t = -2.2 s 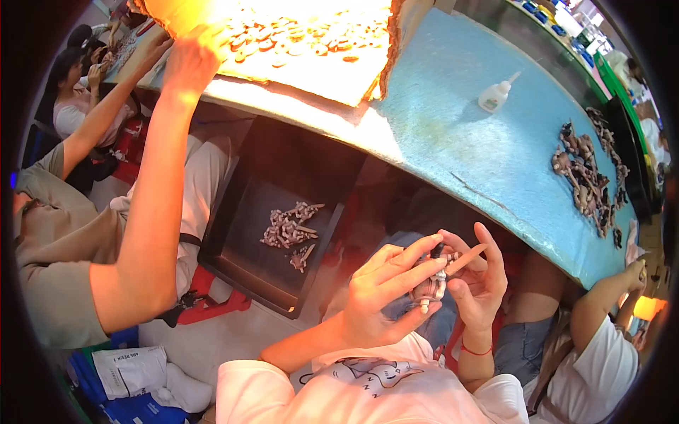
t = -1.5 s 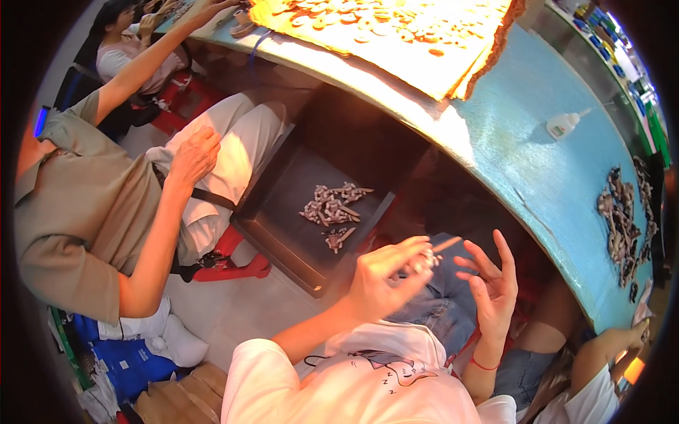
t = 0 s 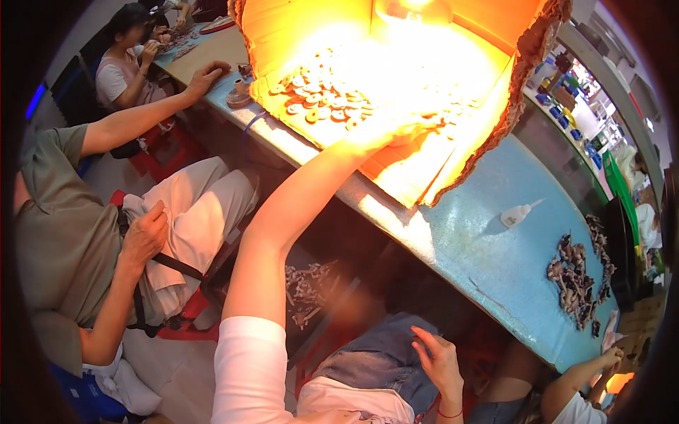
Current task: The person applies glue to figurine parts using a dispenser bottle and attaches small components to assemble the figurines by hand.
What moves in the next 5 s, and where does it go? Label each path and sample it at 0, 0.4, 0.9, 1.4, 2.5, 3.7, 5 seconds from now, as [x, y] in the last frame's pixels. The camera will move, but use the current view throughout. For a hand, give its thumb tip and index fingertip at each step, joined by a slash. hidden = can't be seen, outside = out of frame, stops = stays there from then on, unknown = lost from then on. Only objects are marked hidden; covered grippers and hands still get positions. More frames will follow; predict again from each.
small figurine with tan sword: hidden hidden hidden hidden [607, 229] [431, 337] [432, 344]
white glue dispenser bottle: [515, 215] [515, 215] [515, 215] [515, 215] [515, 215] [507, 210] [517, 381]
left hand: [407, 114]/[416, 108] [392, 103]/[399, 96] [390, 105]/[394, 99] [413, 324]/[409, 328] [441, 362]/[444, 361] [428, 342]/[431, 322] [425, 358]/[431, 331]
right hand: [416, 345]/[416, 331] [416, 349]/[417, 334] [425, 351]/[427, 336] [562, 324]/[563, 318] [609, 231]/[610, 224] [504, 218]/[517, 200] [513, 395]/[515, 370]

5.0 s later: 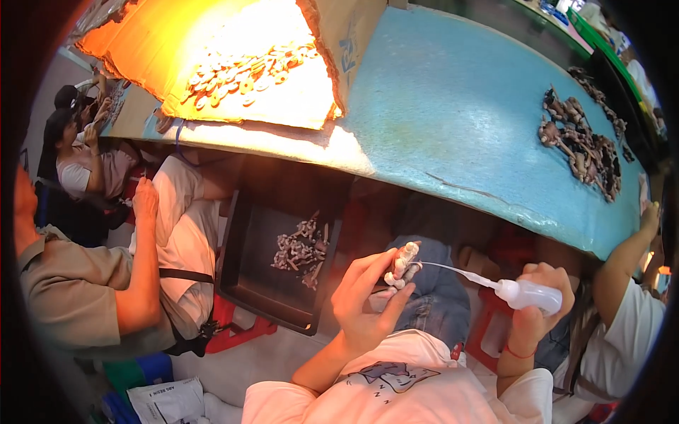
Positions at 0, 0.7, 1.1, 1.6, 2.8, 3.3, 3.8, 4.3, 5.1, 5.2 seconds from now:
small figurine with tan sword: [402, 267] [379, 274] [380, 271] [381, 273] [378, 271] [384, 279] stops
white glue dispenser bottle: [527, 296] [504, 334] [501, 334] [498, 336] [502, 338] [513, 323] [502, 327] [502, 333] stops
left hand: [405, 285]/[390, 252] [383, 277]/[370, 263] [383, 276]/[370, 261] [381, 279]/[371, 264] [383, 279]/[367, 260] [389, 292]/[368, 265] [385, 288]/[368, 267] [384, 288]/[368, 267] [389, 291]/[370, 266] [389, 292]/[368, 267]
right hand: [524, 318]/[527, 277] [476, 363]/[508, 323] [479, 356]/[506, 317] [475, 359]/[502, 321] [469, 352]/[503, 323] [494, 343]/[513, 309] [482, 363]/[503, 318] [481, 362]/[503, 322] [477, 353]/[504, 322] [472, 349]/[501, 322]

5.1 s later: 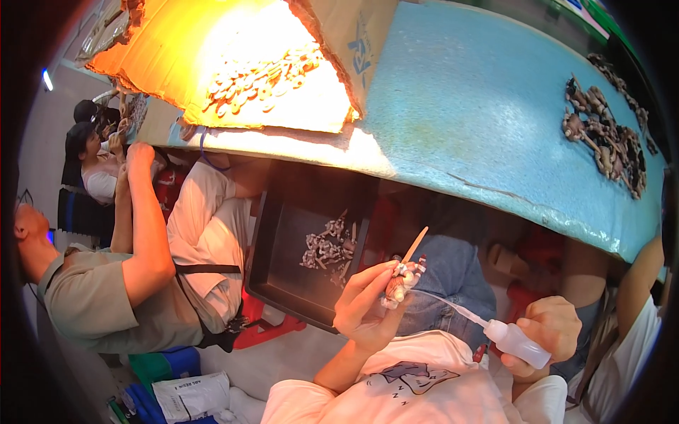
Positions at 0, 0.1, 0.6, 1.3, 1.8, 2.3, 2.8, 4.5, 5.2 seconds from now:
white glue dispenser bottle: [518, 344] [515, 346] [516, 342] [517, 340] [517, 338] [518, 338] [523, 345] [503, 349] [509, 351]

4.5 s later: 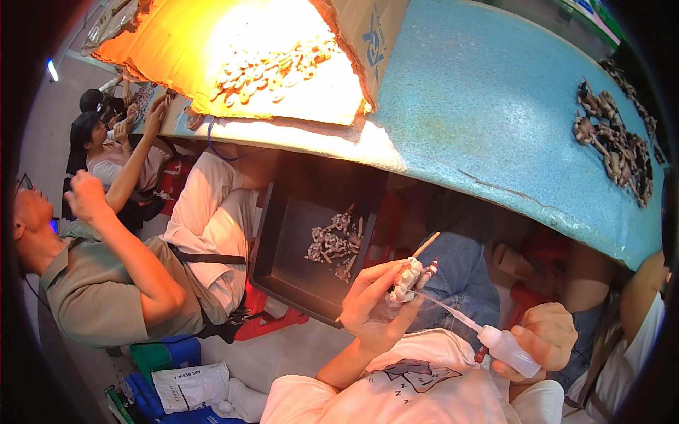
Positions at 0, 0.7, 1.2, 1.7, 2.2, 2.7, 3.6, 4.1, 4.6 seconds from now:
small figurine with tan sword: [410, 280] [410, 280] [409, 280] [408, 281] [408, 282] [408, 282] [383, 265] [360, 283] [351, 268]
white glue dispenser bottle: [509, 352] [514, 354] [513, 352] [515, 351] [515, 351] [517, 346] [526, 117] [496, 86] [489, 86]
left hand: [417, 298]/[397, 267] [419, 297]/[399, 266] [418, 298]/[397, 267] [418, 300]/[399, 268] [418, 300]/[398, 269] [418, 299]/[398, 268] [392, 284]/[381, 259] [374, 295]/[350, 274] [362, 281]/[336, 261]
right hand: [486, 372]/[515, 338] [491, 373]/[519, 340] [490, 374]/[518, 339] [488, 360]/[519, 336] [488, 361]/[518, 337] [490, 353]/[521, 332] [532, 123]/[529, 108] [495, 94]/[497, 78] [466, 167]/[448, 159]

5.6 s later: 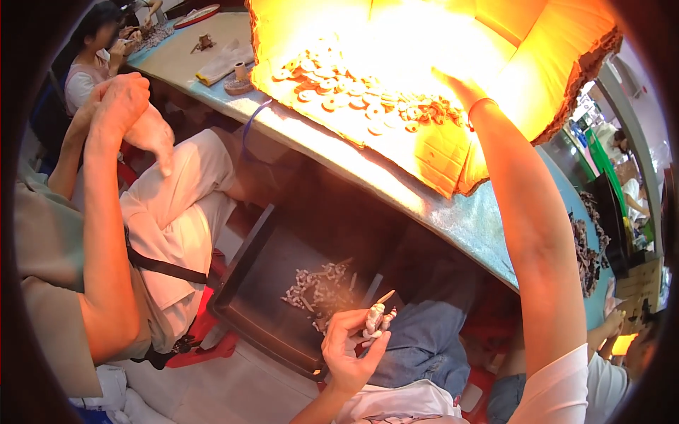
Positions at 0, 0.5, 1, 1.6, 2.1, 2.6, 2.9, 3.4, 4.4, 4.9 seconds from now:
small figurine with tan sword: [376, 321] [372, 320] [372, 324] [451, 322] [487, 313] [490, 316] [489, 318] [498, 319] [508, 314] [509, 314]
small grey disc component: hidden hidden hidden [506, 309] [533, 315] [518, 322] [515, 319] [511, 320] [515, 316] [517, 319]
left hand: [384, 335]/[368, 318] [381, 334]/[363, 315] [385, 339]/[368, 318] [453, 338]/[449, 313] [483, 325]/[491, 304] [480, 318]/[492, 308] [477, 319]/[492, 310] [480, 318]/[496, 311] [503, 334]/[510, 300] [506, 331]/[510, 300]
right hand: [423, 71]/[412, 67] [397, 68]/[388, 66] [412, 92]/[397, 88] [510, 310]/[500, 300] [532, 317]/[531, 300] [522, 325]/[519, 312] [519, 323]/[514, 313] [513, 323]/[512, 315] [515, 320]/[518, 313] [518, 320]/[520, 315]

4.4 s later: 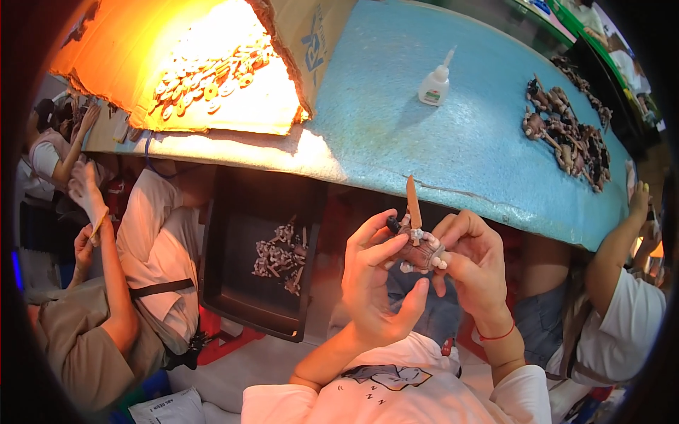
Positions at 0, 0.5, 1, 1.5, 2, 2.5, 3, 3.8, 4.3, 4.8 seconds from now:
small figurine with tan sword: [419, 252] [420, 252] [419, 254] [427, 260] [437, 270] [437, 275] [447, 277] [435, 273] [438, 284] [437, 292]
left hand: [422, 281]/[402, 235] [430, 275]/[403, 235] [424, 275]/[404, 233] [430, 282]/[411, 238] [436, 292]/[429, 250] [429, 291]/[432, 253] [434, 300]/[452, 241] [431, 299]/[408, 226] [432, 307]/[421, 258] [427, 308]/[427, 267]
right hand: [437, 260]/[443, 247] [439, 259]/[446, 250] [434, 264]/[444, 255] [450, 271]/[457, 236] [458, 285]/[446, 250] [455, 286]/[444, 253] [464, 290]/[457, 254] [459, 307]/[484, 202] [447, 300]/[472, 211] [446, 301]/[448, 249]

